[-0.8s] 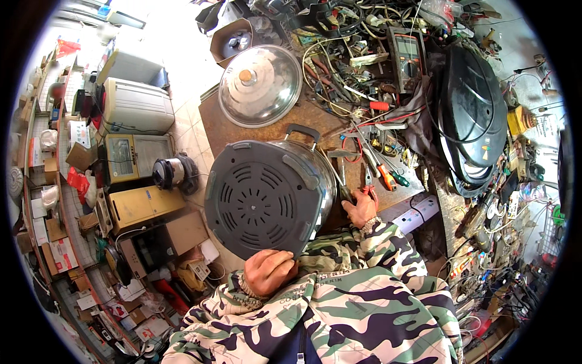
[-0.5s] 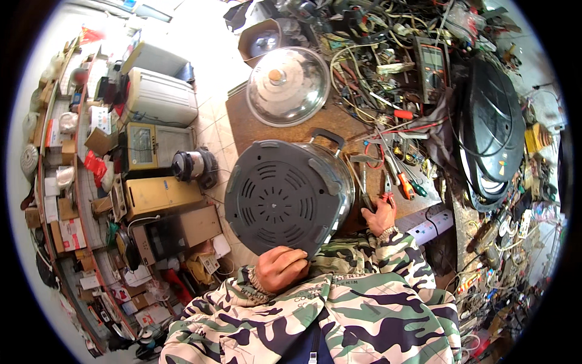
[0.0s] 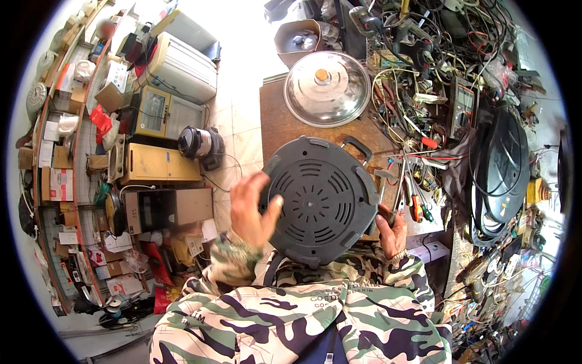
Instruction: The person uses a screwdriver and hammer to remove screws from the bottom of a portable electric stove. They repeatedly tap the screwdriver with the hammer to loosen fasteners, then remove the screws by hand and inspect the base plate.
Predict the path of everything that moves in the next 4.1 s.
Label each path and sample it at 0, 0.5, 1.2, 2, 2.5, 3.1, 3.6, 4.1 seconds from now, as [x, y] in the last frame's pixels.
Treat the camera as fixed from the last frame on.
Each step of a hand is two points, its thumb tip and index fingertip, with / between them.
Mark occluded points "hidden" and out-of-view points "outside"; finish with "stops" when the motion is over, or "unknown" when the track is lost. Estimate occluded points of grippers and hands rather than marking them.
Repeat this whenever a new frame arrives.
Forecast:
steel electric cooker with black base: [318, 199] [311, 203] [309, 206] [311, 211] [304, 209] [314, 209] stops
long screwdriver with dark handle: [398, 193] [395, 206] [376, 217] [373, 197] [357, 207] [366, 191] [385, 191] [385, 191]
left hand: [280, 200]/[264, 177] [264, 176]/[266, 163] [335, 167]/[334, 156] [348, 175]/[334, 169] [346, 213]/[337, 205] [326, 170]/[328, 167] [331, 175]/[324, 170] [330, 193]/[324, 188]
right hand: [377, 217]/[379, 205] [369, 238]/[364, 219] [352, 235]/[353, 229] [351, 218]/[351, 212] [333, 233]/[333, 224] [357, 211]/[366, 207] [305, 248]/[336, 203] [305, 250]/[328, 203]

